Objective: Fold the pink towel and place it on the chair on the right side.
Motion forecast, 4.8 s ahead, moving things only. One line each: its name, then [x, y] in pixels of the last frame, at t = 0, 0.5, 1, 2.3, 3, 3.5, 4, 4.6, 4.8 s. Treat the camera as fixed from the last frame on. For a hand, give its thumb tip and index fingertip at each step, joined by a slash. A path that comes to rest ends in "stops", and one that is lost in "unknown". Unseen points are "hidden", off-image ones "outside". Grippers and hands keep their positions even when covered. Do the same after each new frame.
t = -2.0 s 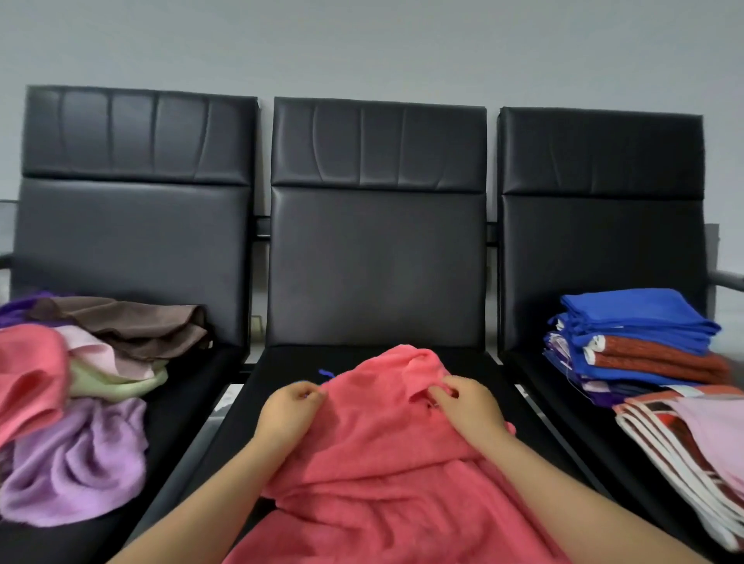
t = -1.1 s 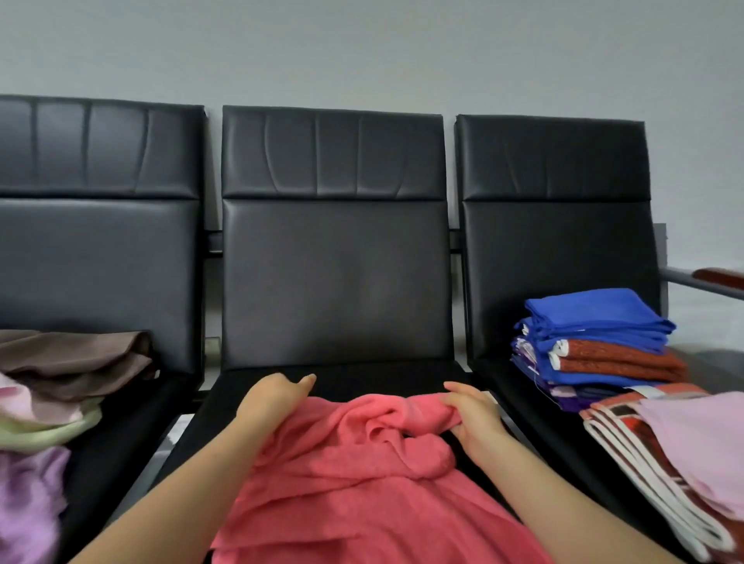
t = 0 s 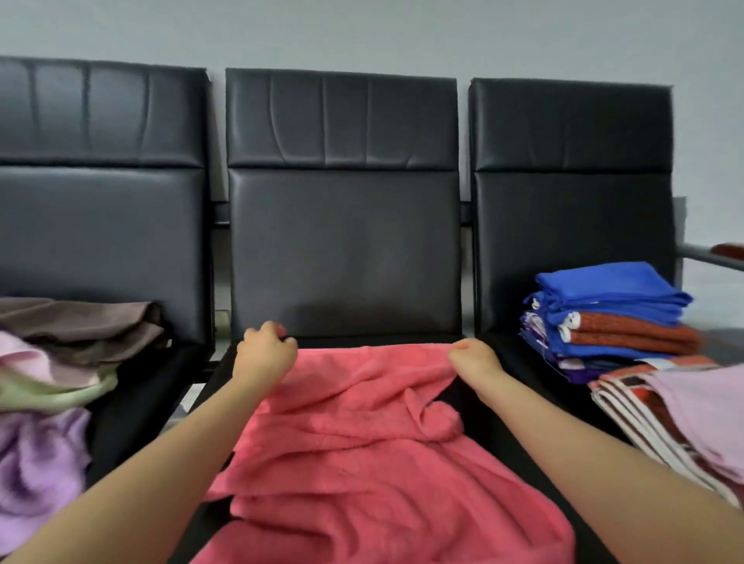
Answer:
coral pink towel: [372, 459] [364, 508] [365, 520] [388, 483] [404, 476] [380, 443] [366, 415] [357, 415] [355, 397]
left hand: [282, 343]/[281, 342] [347, 479]/[352, 484] outside [451, 516]/[441, 501] [299, 462]/[276, 478] [261, 359]/[266, 371] [282, 329]/[276, 342] [286, 353]/[275, 364] [287, 315]/[287, 333]
right hand: [454, 360]/[451, 362] outside/[434, 558] outside [496, 366]/[488, 377] [563, 349]/[548, 346] [486, 355]/[479, 368] [457, 331]/[455, 342] [444, 350]/[442, 360] [453, 325]/[446, 338]

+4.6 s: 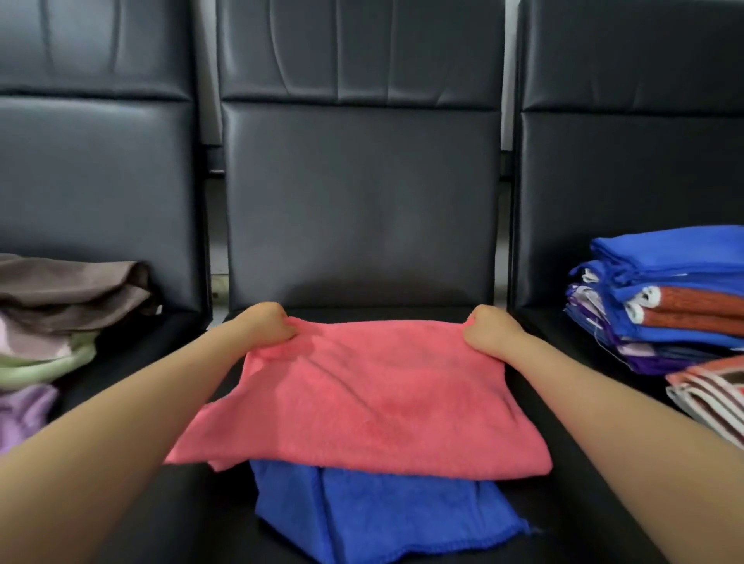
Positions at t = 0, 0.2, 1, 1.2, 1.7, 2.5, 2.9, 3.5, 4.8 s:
coral pink towel: [372, 398] [371, 379] [365, 407] [395, 538] [416, 543] [386, 510] [404, 560] [384, 549] outside
left hand: [290, 325]/[278, 336] [291, 280]/[291, 302] unknown
right hand: [474, 327]/[473, 338] [490, 298]/[480, 313] outside outside [561, 347]/[543, 322] [490, 355]/[496, 316] [609, 488]/[611, 502] outside outside

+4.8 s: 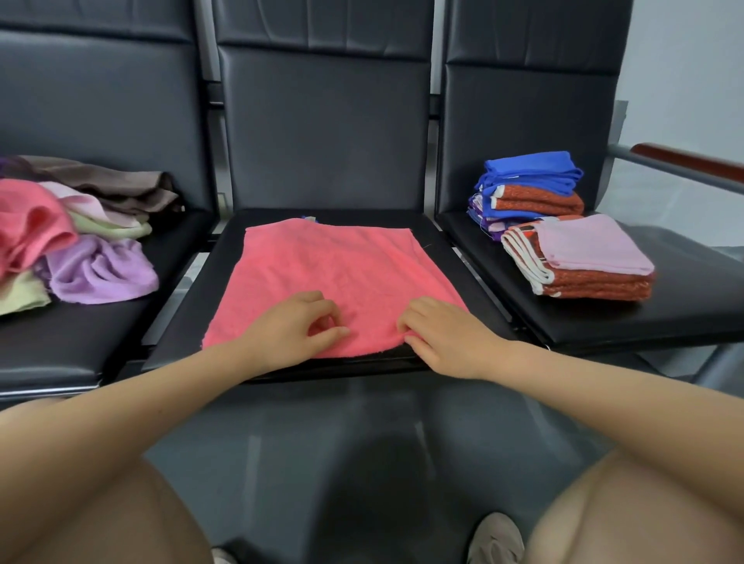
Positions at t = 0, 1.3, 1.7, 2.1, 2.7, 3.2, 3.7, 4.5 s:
coral pink towel: [335, 285] [356, 257] [345, 231] [346, 316] [350, 299] [350, 301] [352, 293] [304, 300]
left hand: [347, 332]/[336, 329] [246, 242]/[240, 261] [200, 186]/[220, 183] [245, 274]/[238, 295] [254, 235]/[251, 253] [248, 255]/[243, 258] [249, 261]/[245, 276] [260, 246]/[258, 271]
right hand: [407, 336]/[407, 335] [452, 235]/[442, 233] [453, 189]/[441, 196] [418, 283]/[412, 291] [421, 245]/[432, 253] [419, 256]/[441, 260] [419, 268]/[431, 269] [311, 236]/[304, 242]

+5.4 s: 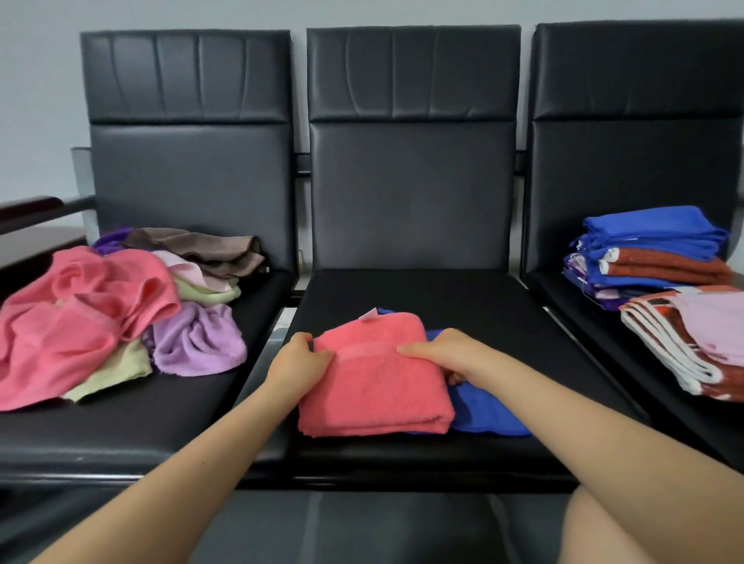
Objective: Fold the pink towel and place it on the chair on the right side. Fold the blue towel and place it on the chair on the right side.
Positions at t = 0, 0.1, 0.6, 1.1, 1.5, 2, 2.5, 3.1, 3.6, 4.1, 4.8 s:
coral pink towel: [374, 378] [375, 377] [378, 375] [432, 299] [511, 282] [730, 281] [725, 330] outside stops
blue towel: [479, 409] [479, 409] [479, 409] [479, 409] [479, 409] [479, 409] [479, 409] [479, 409] [458, 376] [460, 339] [488, 368]
left hand: [328, 351]/[308, 334] [328, 348]/[307, 336] [330, 349]/[323, 360] [378, 274]/[399, 306] [476, 245]/[472, 260] [718, 256]/[676, 245] [654, 297]/[644, 314] [430, 330]/[435, 345] [400, 332]/[389, 338] [388, 301]/[390, 315] [427, 350]/[424, 348]
right hand: [397, 345]/[421, 352] [395, 345]/[418, 352] [382, 339]/[391, 343] [433, 248]/[428, 255] [542, 228]/[537, 239] outside outside [501, 375]/[501, 376] [459, 346]/[478, 349] [485, 303]/[487, 314] [488, 333]/[497, 343]

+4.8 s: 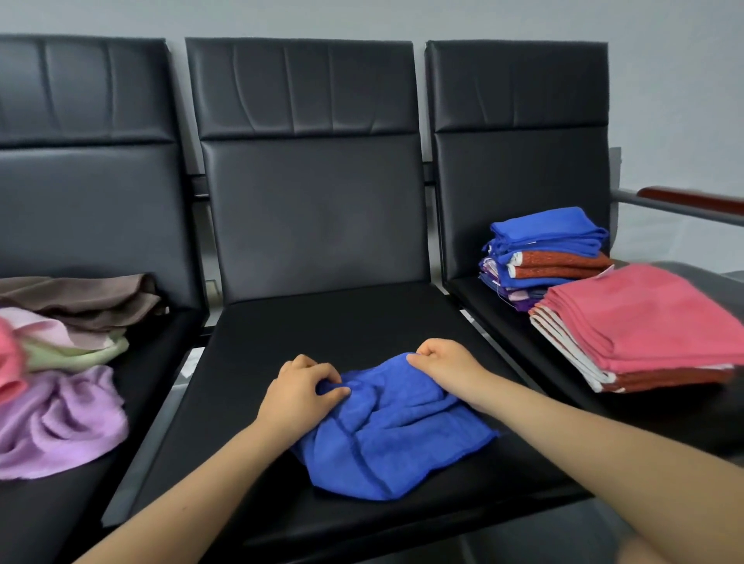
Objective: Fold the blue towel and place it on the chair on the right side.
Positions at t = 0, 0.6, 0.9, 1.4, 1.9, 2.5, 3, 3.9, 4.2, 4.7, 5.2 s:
blue towel: [389, 427] [381, 389] [382, 396] [384, 393] [363, 381] [347, 391] [334, 408] [351, 450] [352, 412] [354, 396] [348, 396]
left hand: [348, 385]/[344, 384] [255, 366]/[259, 377] [267, 336]/[249, 380] [292, 341]/[289, 357] [272, 337]/[260, 321] [326, 449]/[325, 432] [311, 482]/[280, 453] [255, 433]/[229, 446] [249, 369]/[246, 371] [253, 354]/[250, 368] [224, 353]/[230, 352]
right hand: [410, 356]/[420, 366] [461, 346]/[465, 354] [442, 344]/[444, 329] [448, 348]/[459, 351] [424, 328]/[430, 308] [395, 437]/[394, 435] [408, 426]/[404, 418] [463, 388]/[461, 394] [451, 345]/[448, 349] [442, 341]/[438, 347] [444, 333]/[434, 327]

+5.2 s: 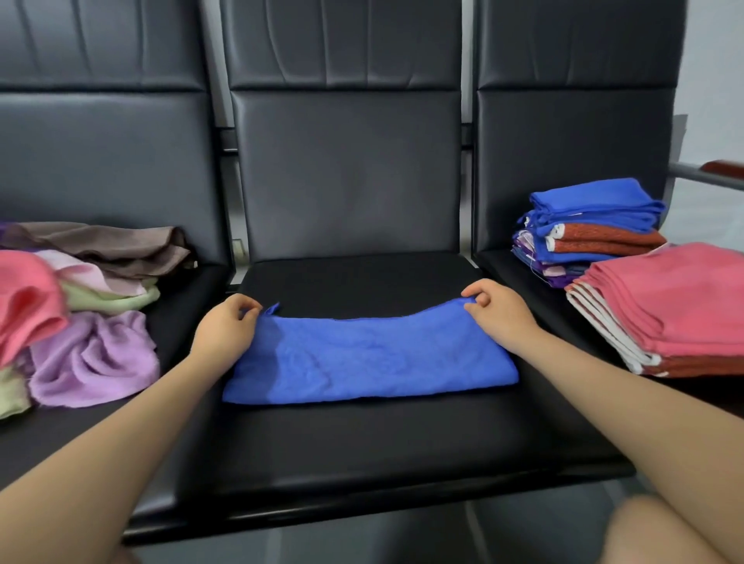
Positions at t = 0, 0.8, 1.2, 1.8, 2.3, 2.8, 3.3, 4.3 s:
blue towel: [372, 357] [379, 351] [398, 350] [393, 359] [414, 356] [415, 356] [400, 356] [443, 334]
left hand: [251, 307]/[256, 307] [311, 330]/[316, 334] [363, 354]/[359, 349] [343, 328]/[351, 341] [395, 337]/[387, 351] [390, 308]/[382, 342] [373, 292]/[373, 313] [404, 311]/[410, 316]
right hand: [473, 304]/[463, 297] [452, 326]/[488, 336] [507, 307]/[514, 317] [426, 313]/[430, 321] [469, 339]/[460, 343] [465, 336]/[455, 339] [453, 322]/[452, 319] [473, 319]/[477, 320]

